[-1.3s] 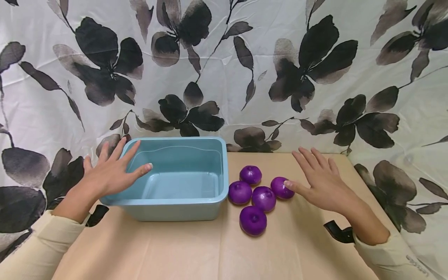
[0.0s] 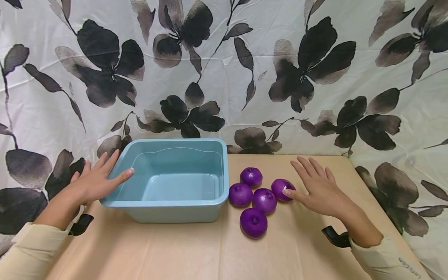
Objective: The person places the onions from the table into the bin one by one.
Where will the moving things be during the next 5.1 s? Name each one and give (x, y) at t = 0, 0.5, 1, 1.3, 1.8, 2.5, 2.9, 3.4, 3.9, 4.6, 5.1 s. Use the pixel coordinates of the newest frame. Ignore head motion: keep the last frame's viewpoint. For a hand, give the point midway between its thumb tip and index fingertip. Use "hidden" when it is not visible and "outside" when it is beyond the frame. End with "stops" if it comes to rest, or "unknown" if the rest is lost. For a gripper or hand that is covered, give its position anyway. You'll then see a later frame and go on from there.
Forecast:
purple onion: (283, 190) (283, 190) (283, 190) (283, 190) (283, 190) (283, 186) (283, 186) (283, 187) (282, 181) (269, 170) (258, 164)
left hand: (128, 159) (124, 160) (120, 163) (118, 165) (123, 170) (123, 171) (123, 171) (121, 171) (122, 171) (122, 169) (126, 166)
right hand: (293, 177) (293, 177) (291, 180) (291, 182) (290, 185) (288, 187) (287, 187) (288, 187) (286, 182) (275, 173) (265, 166)

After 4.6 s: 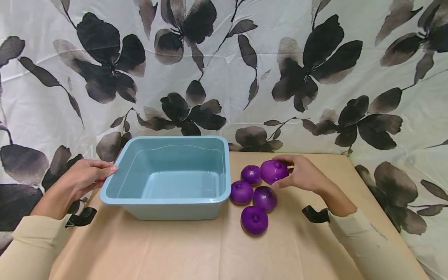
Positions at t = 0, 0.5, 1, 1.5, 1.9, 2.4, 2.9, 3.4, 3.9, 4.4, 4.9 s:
purple onion: (274, 172) (265, 165) (249, 157) (227, 151) (214, 150) (196, 152) (179, 153) (164, 153) (157, 154) (152, 156) (149, 161)
right hand: (278, 173) (268, 166) (253, 158) (230, 153) (218, 150) (199, 153) (182, 154) (168, 153) (161, 154) (156, 156) (153, 159)

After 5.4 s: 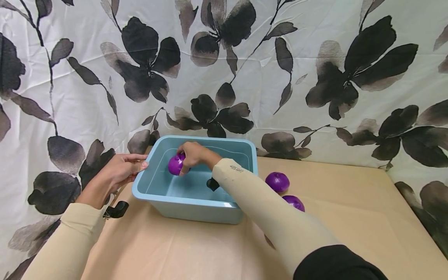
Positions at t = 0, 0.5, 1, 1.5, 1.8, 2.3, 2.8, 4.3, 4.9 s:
purple onion: (178, 165) (181, 170) (179, 173) (181, 179) (185, 177) stops
purple onion: (280, 233) (280, 233) (280, 233) (280, 233) (280, 233) (280, 233) (280, 233) (274, 235) (271, 233)
right hand: (183, 164) (185, 169) (183, 171) (180, 172) (182, 167) (207, 169) (257, 181) (278, 238) (275, 235)

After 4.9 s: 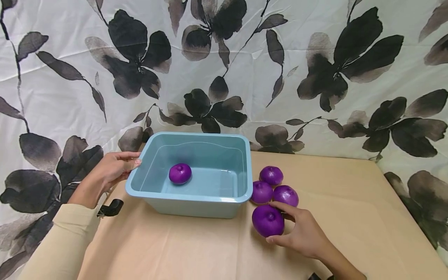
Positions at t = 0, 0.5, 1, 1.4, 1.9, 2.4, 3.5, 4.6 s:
purple onion: (268, 221) (271, 215) (261, 197) (252, 188) (233, 182) (217, 175) (187, 170) (166, 177)
right hand: (272, 223) (275, 216) (266, 200) (257, 190) (239, 185) (222, 175) (191, 169) (170, 177)

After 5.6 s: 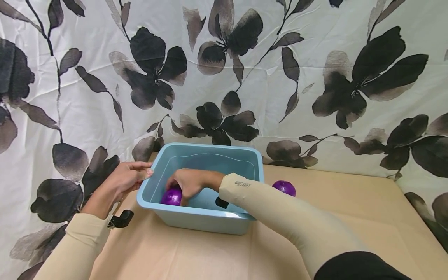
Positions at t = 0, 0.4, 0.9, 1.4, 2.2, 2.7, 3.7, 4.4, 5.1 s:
purple onion: (173, 198) (175, 200) (184, 203) stops
purple onion: (306, 219) (306, 219) (306, 219) (306, 219) (306, 219) (305, 215) (311, 206) (296, 199) (266, 181)
right hand: (178, 202) (179, 201) (186, 183) (249, 165) (304, 210) (301, 216) (304, 208) (292, 199) (269, 182)

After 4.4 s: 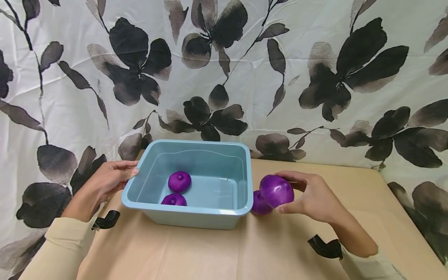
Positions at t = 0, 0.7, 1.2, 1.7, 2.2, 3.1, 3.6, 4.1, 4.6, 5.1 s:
purple onion: (277, 191) (254, 175) (231, 169) (210, 159) (197, 154) (192, 160) (195, 169) (197, 175) (199, 181) (206, 185)
right hand: (280, 192) (257, 176) (235, 169) (215, 160) (202, 154) (196, 160) (199, 168) (201, 175) (201, 179) (206, 160)

